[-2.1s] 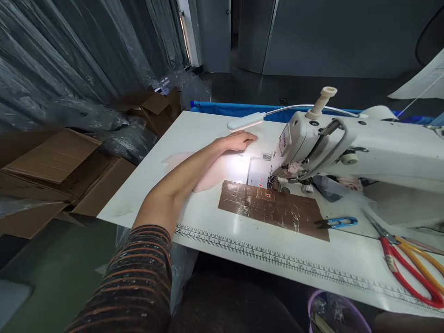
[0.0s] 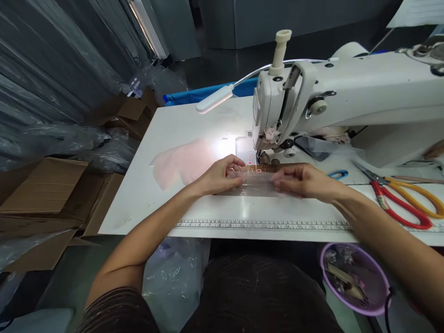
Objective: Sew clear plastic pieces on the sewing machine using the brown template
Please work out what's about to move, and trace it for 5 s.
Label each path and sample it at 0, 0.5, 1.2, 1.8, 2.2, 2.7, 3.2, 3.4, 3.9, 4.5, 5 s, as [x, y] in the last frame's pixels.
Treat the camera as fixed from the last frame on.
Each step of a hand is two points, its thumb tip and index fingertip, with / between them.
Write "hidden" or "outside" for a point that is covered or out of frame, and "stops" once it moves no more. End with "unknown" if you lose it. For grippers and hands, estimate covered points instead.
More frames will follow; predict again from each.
translucent plastic piece: [255, 181] [255, 178] [253, 180] [257, 182] [248, 181] [242, 181] [242, 179] [242, 179] [243, 180] [249, 179] [250, 175]
left hand: [248, 183]/[244, 171] [242, 164]/[237, 163] [240, 162]/[233, 166] [240, 173]/[239, 166] [237, 162]/[241, 172] [240, 178]/[232, 159] [238, 173]/[228, 158] [237, 173]/[228, 158] [237, 173]/[229, 159] [255, 180]/[254, 170] [253, 175]/[259, 159]
right hand: [272, 187]/[269, 187] [267, 162]/[274, 170] [270, 167]/[275, 172] [272, 167]/[286, 171] [245, 178]/[249, 172] [263, 187]/[251, 182] [269, 176]/[257, 173] [269, 179]/[256, 177] [271, 189]/[256, 187] [269, 188]/[257, 186] [267, 179]/[257, 176]

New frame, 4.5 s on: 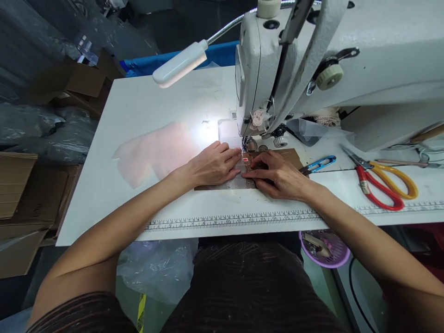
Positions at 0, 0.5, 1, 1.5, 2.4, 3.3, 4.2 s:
translucent plastic piece: [234, 170] [236, 165] [236, 166] [237, 170] [242, 171] [237, 156] [232, 148]
left hand: [240, 171]/[240, 159] [238, 165]/[245, 147] [239, 167]/[245, 147] [242, 169]/[241, 157] [243, 173]/[240, 175] [239, 173]/[244, 160] [240, 168]/[243, 152]
right hand: [256, 179]/[243, 177] [254, 170]/[243, 166] [255, 171]/[242, 167] [254, 170]/[243, 167] [255, 168]/[241, 160] [253, 167]/[240, 159] [263, 145]/[265, 155]

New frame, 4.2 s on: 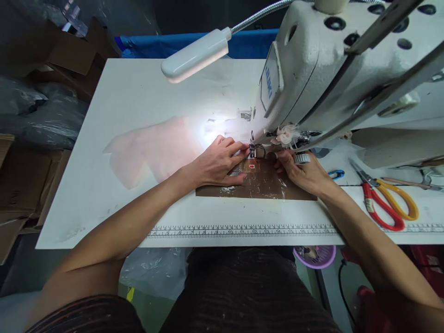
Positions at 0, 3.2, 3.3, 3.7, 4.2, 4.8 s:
translucent plastic piece: hidden [129, 169] [144, 170] [216, 207] [252, 198] [257, 189]
left hand: [246, 175]/[250, 158] [133, 151]/[139, 149] [155, 163]/[160, 161] [244, 235]/[256, 226] [244, 200]/[269, 179] [238, 197]/[257, 178]

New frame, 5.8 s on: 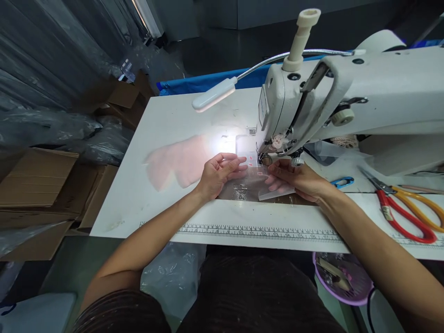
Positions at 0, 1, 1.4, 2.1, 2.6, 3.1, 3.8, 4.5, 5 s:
translucent plastic piece: [255, 184] [263, 211] [261, 185] [249, 188] [248, 184] [249, 184] [249, 182] [255, 184] [251, 180]
left hand: [242, 162]/[237, 161] [248, 185]/[241, 177] [243, 175]/[241, 165] [247, 180]/[246, 177] [242, 181]/[238, 166] [247, 180]/[239, 165] [246, 181]/[238, 165] [254, 177]/[251, 175] [257, 176]/[258, 164]
right hand: [268, 168]/[269, 175] [279, 209]/[281, 213] [269, 168]/[283, 177] [253, 187]/[253, 180] [268, 183]/[256, 176] [272, 186]/[258, 182] [277, 192]/[262, 191] [277, 194]/[262, 193] [270, 185]/[258, 179]

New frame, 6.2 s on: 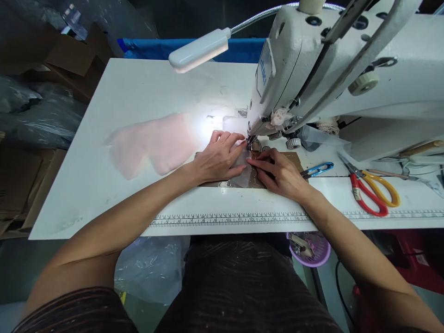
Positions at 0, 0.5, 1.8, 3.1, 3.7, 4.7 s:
translucent plastic piece: [240, 166] [243, 170] [244, 158] [246, 162] [246, 160] [239, 151]
left hand: [245, 166]/[246, 150] [241, 171]/[244, 164] [242, 164]/[241, 165] [246, 169]/[245, 169] [246, 176]/[244, 172] [240, 168]/[246, 156]
right hand: [258, 171]/[246, 165] [259, 171]/[245, 162] [270, 152]/[260, 154] [266, 159]/[252, 154] [261, 166]/[248, 159] [259, 164]/[247, 155]

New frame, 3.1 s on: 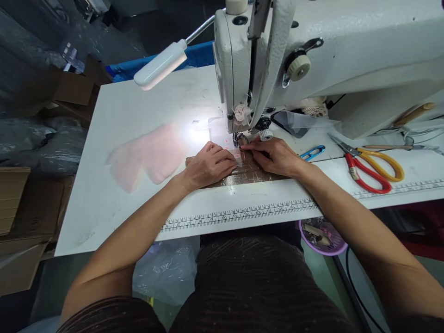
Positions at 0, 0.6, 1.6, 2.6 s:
translucent plastic piece: [234, 159] [234, 158] [227, 150] [223, 144]
left hand: [235, 166]/[234, 167] [235, 173]/[234, 170] [230, 167]/[234, 154] [230, 162]/[232, 149]
right hand: [253, 154]/[240, 151] [251, 161]/[237, 157] [247, 160]/[236, 152] [254, 133]/[256, 150]

